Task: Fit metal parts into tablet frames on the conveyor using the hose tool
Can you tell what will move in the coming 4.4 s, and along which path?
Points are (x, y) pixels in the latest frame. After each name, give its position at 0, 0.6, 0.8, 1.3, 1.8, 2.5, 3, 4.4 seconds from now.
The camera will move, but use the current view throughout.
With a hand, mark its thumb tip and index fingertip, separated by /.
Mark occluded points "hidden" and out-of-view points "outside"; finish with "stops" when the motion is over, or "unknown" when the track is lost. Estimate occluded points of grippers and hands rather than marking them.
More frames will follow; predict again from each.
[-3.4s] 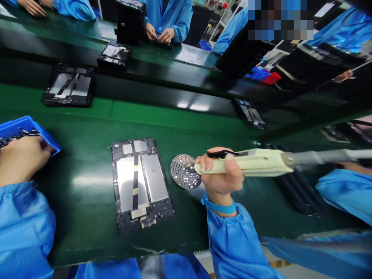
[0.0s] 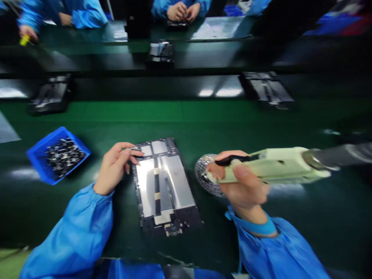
cream electric screwdriver with grey cable: (270, 167) (326, 176) (333, 176) (288, 163) (267, 162) (310, 168) (274, 161) (259, 179)
small black and metal part: (136, 150) (129, 149) (131, 147) (135, 150) hidden hidden (150, 156) (132, 150)
left hand: (136, 148)/(133, 148) (133, 147)/(128, 147) (132, 147)/(128, 147) (137, 153)/(135, 151) (188, 185)/(194, 181) (180, 184)/(191, 178) (148, 156)/(147, 156) (129, 154)/(133, 153)
right hand: (234, 161)/(219, 160) (300, 170)/(254, 159) (309, 166)/(257, 157) (258, 153)/(236, 152) (235, 150)/(227, 151) (266, 152)/(253, 150) (236, 149)/(232, 149) (264, 171)/(231, 157)

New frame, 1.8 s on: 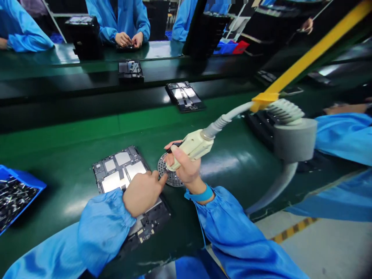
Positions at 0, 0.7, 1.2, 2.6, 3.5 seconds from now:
cream electric screwdriver with grey cable: (191, 149) (208, 147) (194, 147) (175, 162) (78, 140)
small black and metal part: hidden hidden (117, 167) (103, 166) (103, 166)
left hand: (156, 183)/(163, 178) (150, 185)/(161, 177) (113, 167)/(114, 168) (100, 171)/(105, 169) (101, 166)/(105, 167)
right hand: (170, 146)/(171, 147) (183, 142)/(183, 142) (171, 145)/(173, 145) (176, 156)/(161, 152) (55, 146)/(68, 154)

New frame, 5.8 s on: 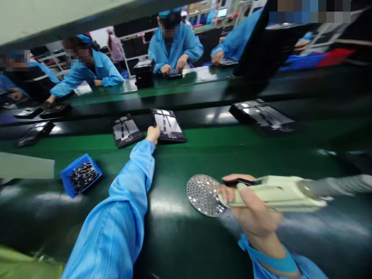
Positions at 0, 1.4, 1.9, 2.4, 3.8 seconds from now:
cream electric screwdriver with grey cable: (273, 194) (237, 180) (231, 177) (213, 210) (227, 216)
black tablet frame with silver panels: (169, 126) (161, 204) stops
small black and metal part: hidden hidden hidden (97, 171) (171, 191)
right hand: (235, 182)/(224, 179) (214, 173)/(209, 173) (209, 173)/(206, 174) (223, 214)/(201, 194) (253, 233)/(225, 210)

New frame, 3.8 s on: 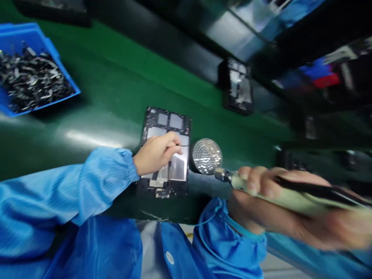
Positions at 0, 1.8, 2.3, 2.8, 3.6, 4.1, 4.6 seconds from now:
cream electric screwdriver with grey cable: (299, 198) hidden (294, 152) (203, 55) (183, 62) outside outside
black tablet frame with silver panels: (166, 152) (166, 152) (166, 152) (166, 152) (166, 152) (166, 152) (138, 118)
small black and metal part: (183, 146) (150, 103) (149, 108) (149, 110) hidden hidden hidden
left hand: (180, 147)/(181, 150) (149, 100)/(146, 103) (144, 107)/(147, 110) (145, 106)/(147, 111) (143, 105)/(145, 110) (145, 109)/(146, 113) (145, 148)/(153, 130)

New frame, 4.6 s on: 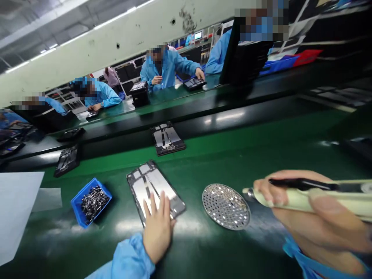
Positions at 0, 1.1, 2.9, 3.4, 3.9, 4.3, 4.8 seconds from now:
cream electric screwdriver with grey cable: (317, 200) (285, 194) (257, 194) (273, 198) (237, 226) (198, 243) (183, 244)
black tablet frame with silver panels: (155, 194) (108, 149) stops
black tablet frame with silver panels: (167, 138) (159, 140) (176, 212) stops
left hand: (172, 220)/(170, 198) (149, 140)/(149, 143) unknown
right hand: (311, 187)/(273, 178) (262, 191)/(244, 186) (232, 189)/(226, 190) (250, 193)/(234, 189) (235, 227)/(205, 206) (203, 248)/(182, 226) (184, 248)/(173, 233)

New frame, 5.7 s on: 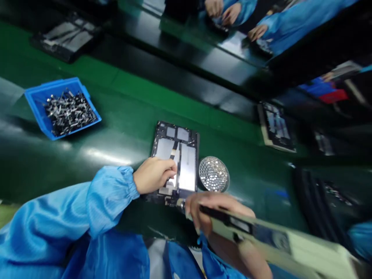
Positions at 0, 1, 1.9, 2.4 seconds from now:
cream electric screwdriver with grey cable: (267, 236) (301, 174) (276, 184) (284, 171)
small black and metal part: hidden (168, 131) (160, 120) (160, 121)
left hand: (173, 171)/(174, 177) (173, 133)/(167, 127) (158, 116)/(159, 118) (157, 121)/(160, 122)
right hand: (233, 236)/(208, 207) (279, 161)/(257, 156) (293, 180)/(270, 168) (300, 169)/(268, 152)

